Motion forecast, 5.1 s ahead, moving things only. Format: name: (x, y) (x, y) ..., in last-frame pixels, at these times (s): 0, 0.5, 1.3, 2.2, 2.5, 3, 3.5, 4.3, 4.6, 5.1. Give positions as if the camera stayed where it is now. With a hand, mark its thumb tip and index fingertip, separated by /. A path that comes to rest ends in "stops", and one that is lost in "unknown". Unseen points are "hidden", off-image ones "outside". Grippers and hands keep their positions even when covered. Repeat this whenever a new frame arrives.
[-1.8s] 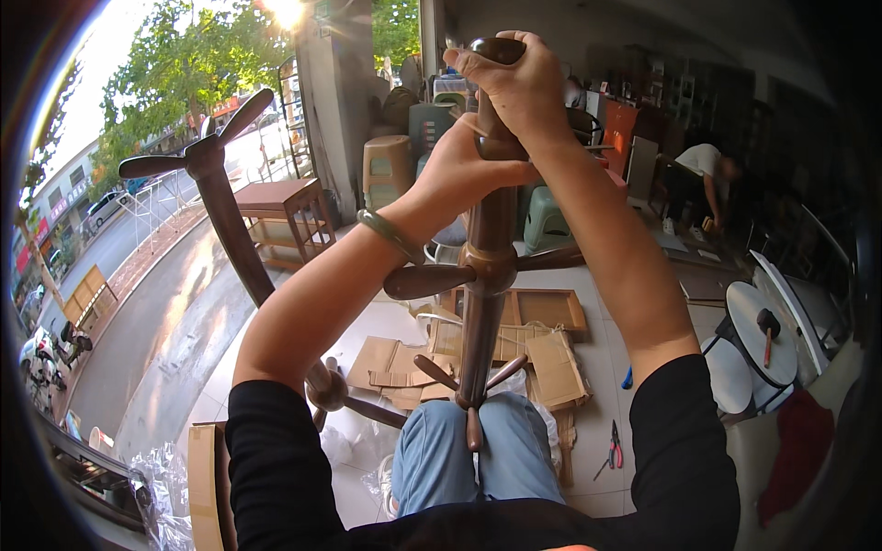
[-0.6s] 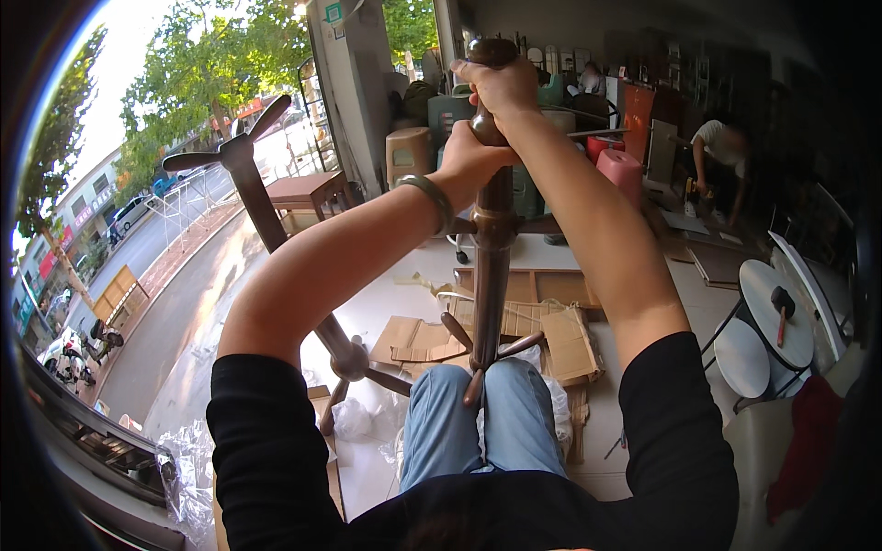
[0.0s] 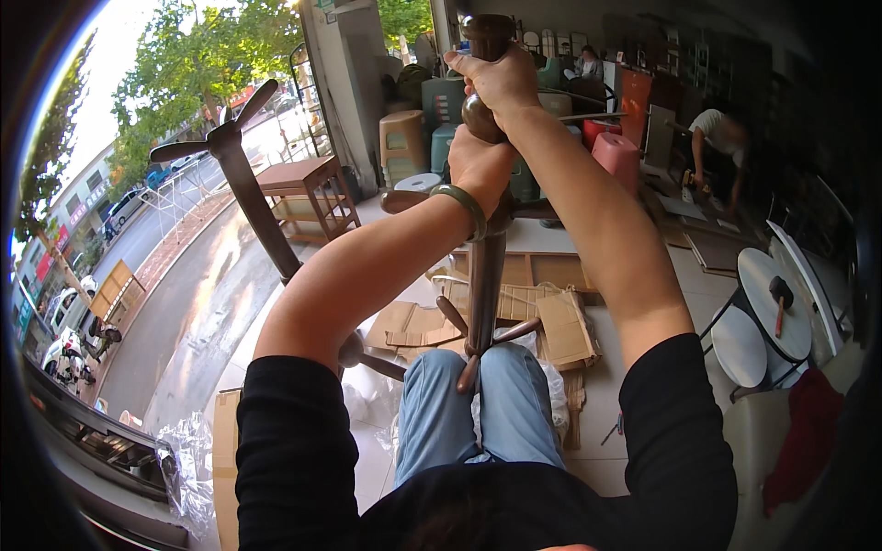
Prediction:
dark wooden finial knob: (487, 76) (481, 75) (453, 62) (451, 82) (457, 92) (452, 96) (449, 91) (438, 96) (453, 90) (446, 93)
wooden coat rack pole with pegs: (491, 220) (488, 220) (466, 219) (462, 219) (466, 224) (465, 232) (458, 232) (459, 235) (464, 229) (462, 238)
left hand: (523, 143)/(500, 133) (513, 154)/(495, 149) (482, 42)/(464, 46) (478, 59)/(461, 63) (480, 68)/(475, 67) (491, 69)/(474, 69) (480, 75)/(467, 74) (451, 84)/(458, 72) (483, 75)/(472, 76) (476, 78)/(471, 77)
right hand: (448, 63)/(466, 61) (444, 76)/(459, 82) (420, 96)/(456, 90) (443, 166)/(434, 139) (425, 164)/(436, 141) (421, 148)/(464, 126) (412, 155)/(452, 138) (410, 168)/(420, 155) (410, 152)/(442, 136) (410, 160)/(433, 143)

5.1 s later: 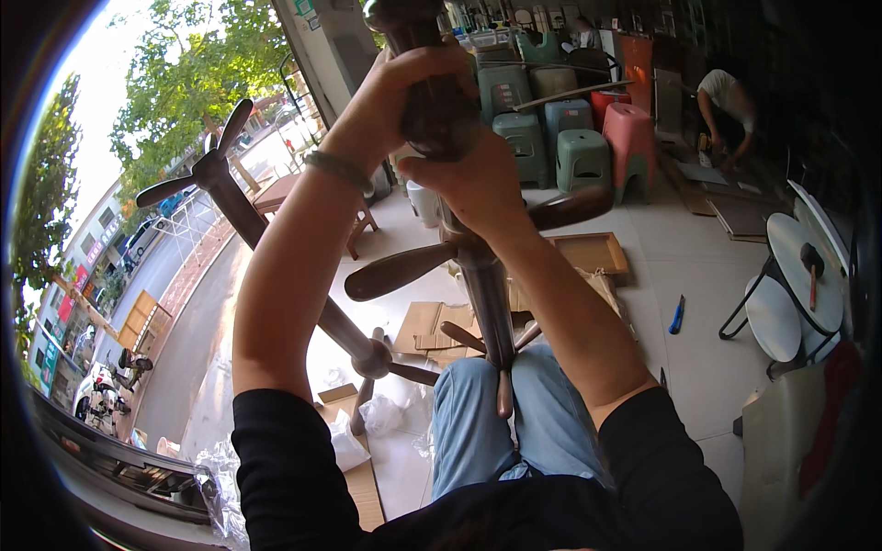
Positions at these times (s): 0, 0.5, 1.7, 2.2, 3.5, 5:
dark wooden finial knob: (430, 83) (428, 83) (443, 81) (434, 82) (449, 91) (438, 96)
right hand: (403, 167)/(428, 142) (406, 166)/(427, 144) (406, 164)/(449, 133) (406, 166)/(436, 132) (412, 173)/(433, 142) (404, 184)/(434, 144)

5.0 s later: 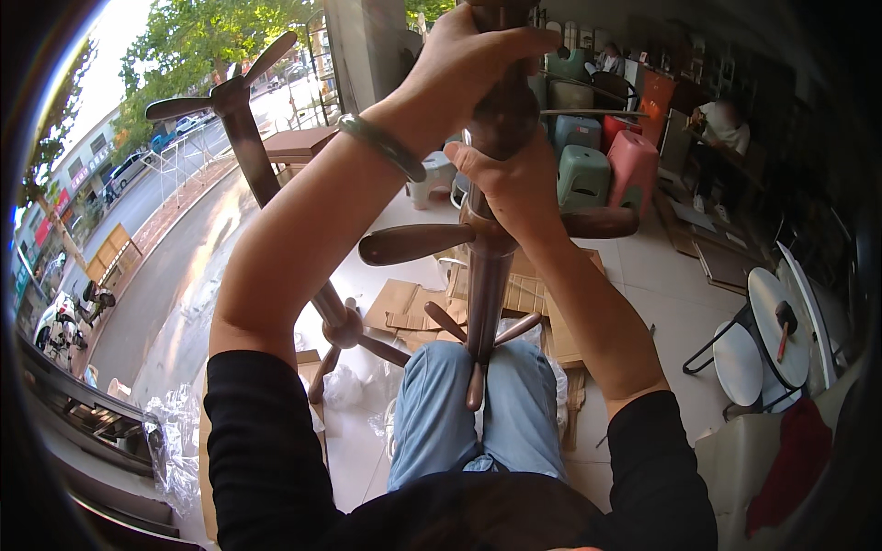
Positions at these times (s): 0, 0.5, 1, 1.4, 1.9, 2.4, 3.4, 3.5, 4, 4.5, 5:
dark wooden finial knob: (503, 76) (505, 68) (491, 74) (480, 80) (470, 77) (485, 70) (513, 77) (520, 85) (514, 85) (502, 83) (505, 84)
wooden coat rack pole with pegs: (491, 231) (493, 227) (489, 228) (481, 230) (473, 231) (477, 226) (498, 228) (499, 229) (495, 224) stops
left hand: (544, 41)/(532, 43) (552, 49)/(542, 38) (537, 42)/(540, 46) (503, 43)/(506, 49) (492, 52)/(507, 46) (519, 58)/(513, 49) (555, 53)/(548, 50) (556, 57)/(544, 48) (545, 59)/(530, 46) (540, 59)/(536, 50) (545, 53)/(537, 53)
right hand: (445, 149)/(479, 121) (454, 143)/(468, 129) (453, 149)/(461, 138) (453, 155)/(455, 141) (439, 153)/(442, 140) (438, 151)/(448, 139) (467, 154)/(470, 139) (467, 155)/(473, 138) (466, 147)/(468, 133) (462, 152)/(462, 133) (469, 158)/(465, 131)

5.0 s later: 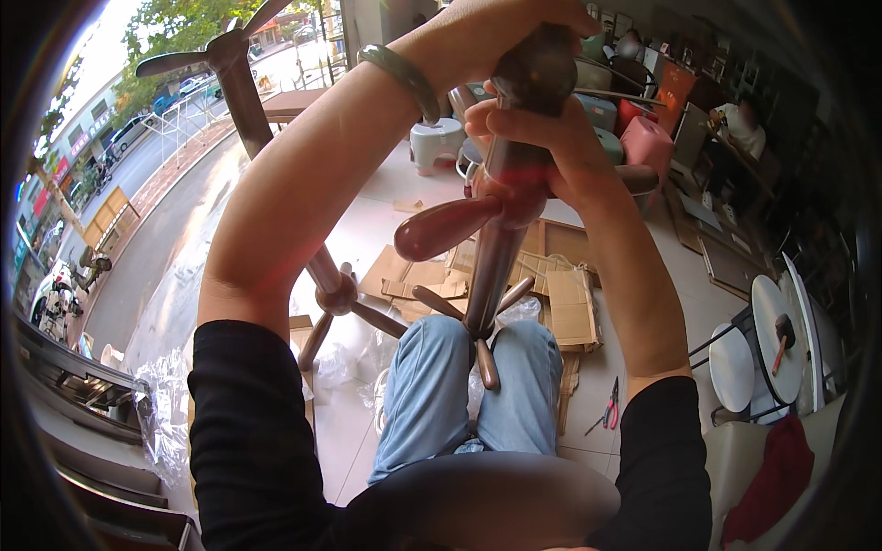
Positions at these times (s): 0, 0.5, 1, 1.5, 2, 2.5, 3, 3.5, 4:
dark wooden finial knob: (537, 47) (529, 40) (517, 35) (494, 33) (499, 34) (532, 41) (543, 46) (531, 46) (525, 45)
wooden coat rack pole with pegs: (511, 200) (507, 202) (492, 186) (481, 184) (484, 193) (503, 205) (513, 208) (505, 193) (504, 205)
left hand: (586, 19)/(577, 19) (579, 19)/(575, 18) (564, 3)/outside (536, 3)/(530, 6) (540, 11)/(534, 12) (582, 13)/(566, 14) (602, 18)/(588, 19) (574, 6)/(567, 5) (543, 17)/(540, 8)
right hand: (490, 123)/(486, 94) (492, 121)/(473, 86) (462, 109)/(473, 91) (454, 106)/(447, 79) (463, 120)/(448, 100) (469, 124)/(482, 110) (488, 126)/(490, 108) (485, 127)/(472, 93) (486, 134)/(473, 98)

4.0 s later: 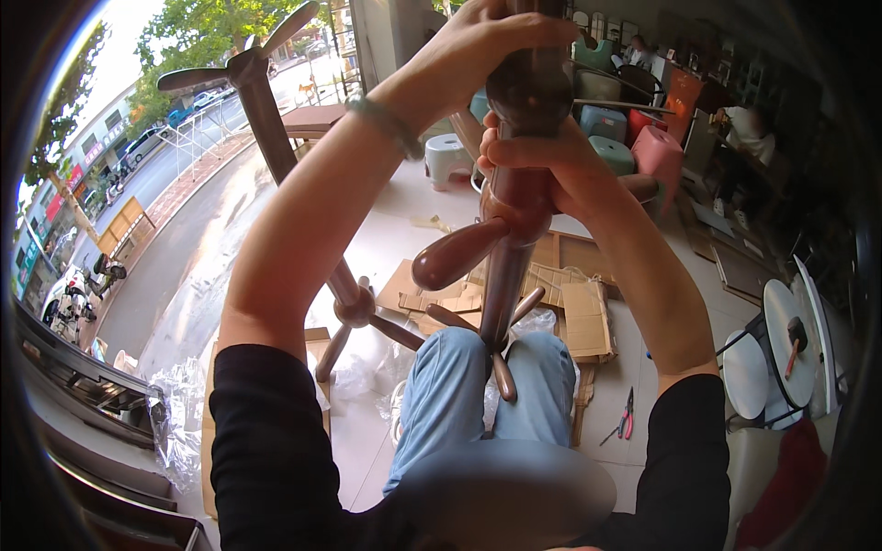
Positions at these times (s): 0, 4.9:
wooden coat rack pole with pegs: (517, 218) outside

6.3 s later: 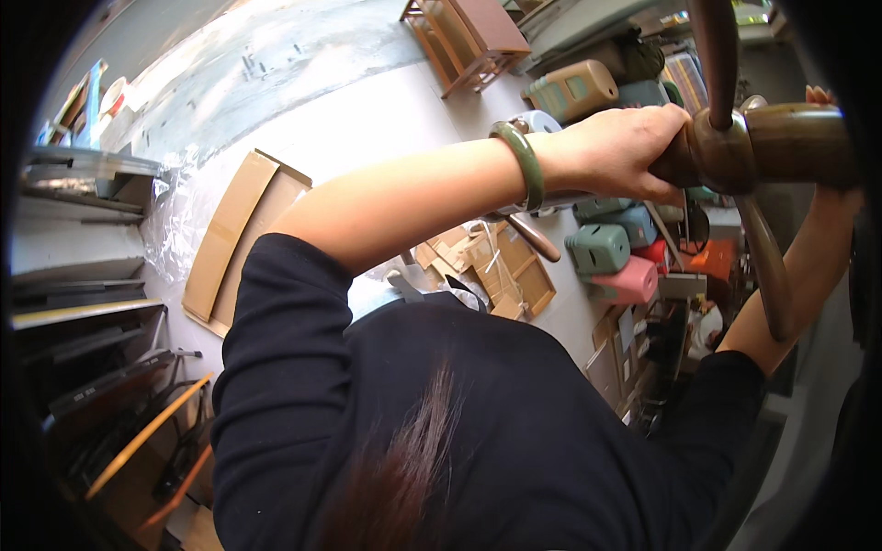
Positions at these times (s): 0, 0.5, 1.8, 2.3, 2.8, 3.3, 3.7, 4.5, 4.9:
wooden coat rack pole with pegs: (722, 149) (706, 141) (725, 173) (725, 167) (721, 164) (686, 149) (690, 148) (683, 141) (709, 153)
left hand: (675, 204)/(678, 139) (687, 199)/(700, 165) (691, 221)/(710, 187) (672, 189)/(695, 187) (693, 208)/(710, 138) (668, 196)/(698, 162) (707, 190)/(693, 94) (692, 55)/(703, 124) (703, 97)/(695, 93)

